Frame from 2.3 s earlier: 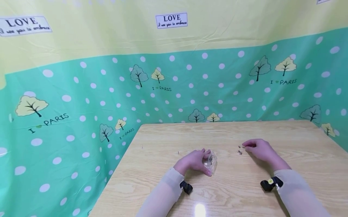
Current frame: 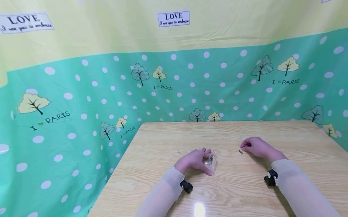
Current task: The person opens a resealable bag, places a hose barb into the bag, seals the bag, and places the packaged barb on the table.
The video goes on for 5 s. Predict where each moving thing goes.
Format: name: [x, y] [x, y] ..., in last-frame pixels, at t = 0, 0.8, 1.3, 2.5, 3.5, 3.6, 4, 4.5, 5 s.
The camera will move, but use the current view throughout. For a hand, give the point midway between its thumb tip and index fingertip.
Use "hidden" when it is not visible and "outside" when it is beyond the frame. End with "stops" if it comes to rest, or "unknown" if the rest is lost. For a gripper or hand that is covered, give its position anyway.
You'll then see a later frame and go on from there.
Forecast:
small metal hose barb: [241, 146] [241, 146] [241, 146] [228, 145] [212, 157] [212, 157] hidden hidden hidden
right hand: [242, 150] [242, 149] [242, 148] [227, 147] [213, 159] [213, 160] [213, 159] [230, 151] [241, 152]

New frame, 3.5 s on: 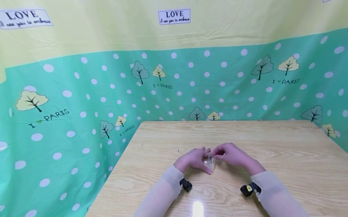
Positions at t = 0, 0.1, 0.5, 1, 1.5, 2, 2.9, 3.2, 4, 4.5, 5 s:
small metal hose barb: [241, 153] [241, 153] [241, 153] [241, 153] [241, 153] [241, 153] [241, 153] [240, 153] [218, 154] [212, 156] [211, 156]
right hand: [212, 158] [212, 159] [213, 158] [229, 150] [241, 151] [242, 155] [243, 156] [241, 156] [218, 157] [212, 158] [212, 158]

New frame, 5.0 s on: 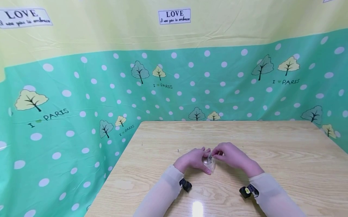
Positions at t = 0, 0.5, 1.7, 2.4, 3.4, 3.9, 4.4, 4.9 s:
small metal hose barb: [239, 151] [239, 151] [239, 151] [240, 152] [231, 156] [230, 156] [229, 156] [226, 155]
right hand: [212, 158] [213, 157] [241, 154] [241, 155] [231, 158] [230, 158] [229, 158] [227, 157]

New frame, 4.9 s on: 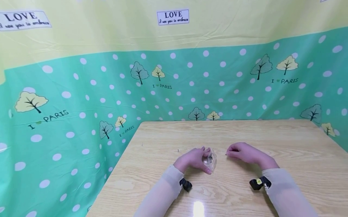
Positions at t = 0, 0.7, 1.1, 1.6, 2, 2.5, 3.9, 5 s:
small metal hose barb: [226, 154] [222, 157] [220, 157] [219, 157] [218, 156] [213, 155] hidden hidden
right hand: [226, 156] [222, 159] [220, 159] [219, 159] [218, 159] [214, 158] [238, 151] [238, 152]

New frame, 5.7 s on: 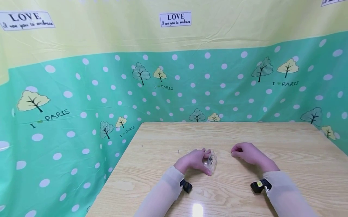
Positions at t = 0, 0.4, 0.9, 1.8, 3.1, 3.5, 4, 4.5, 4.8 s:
small metal hose barb: [232, 154] [225, 152] [219, 153] [214, 157] hidden hidden hidden hidden hidden
right hand: [231, 155] [224, 154] [219, 156] [214, 160] [214, 162] [214, 167] [212, 172] stops

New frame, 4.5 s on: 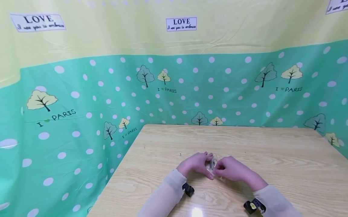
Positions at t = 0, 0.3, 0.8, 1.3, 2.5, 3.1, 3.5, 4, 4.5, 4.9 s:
clear resealable plastic bag: [212, 165] [212, 166] [213, 165] [216, 160] [212, 162] [213, 162] [213, 160] [214, 158] stops
left hand: [213, 168] [213, 168] [213, 167] [214, 160] [211, 149] [211, 149] [210, 148] [208, 144] [208, 142] [210, 145]
right hand: [214, 176] [214, 176] [217, 173] [222, 166] [222, 159] [224, 157] [224, 157] [227, 153] stops

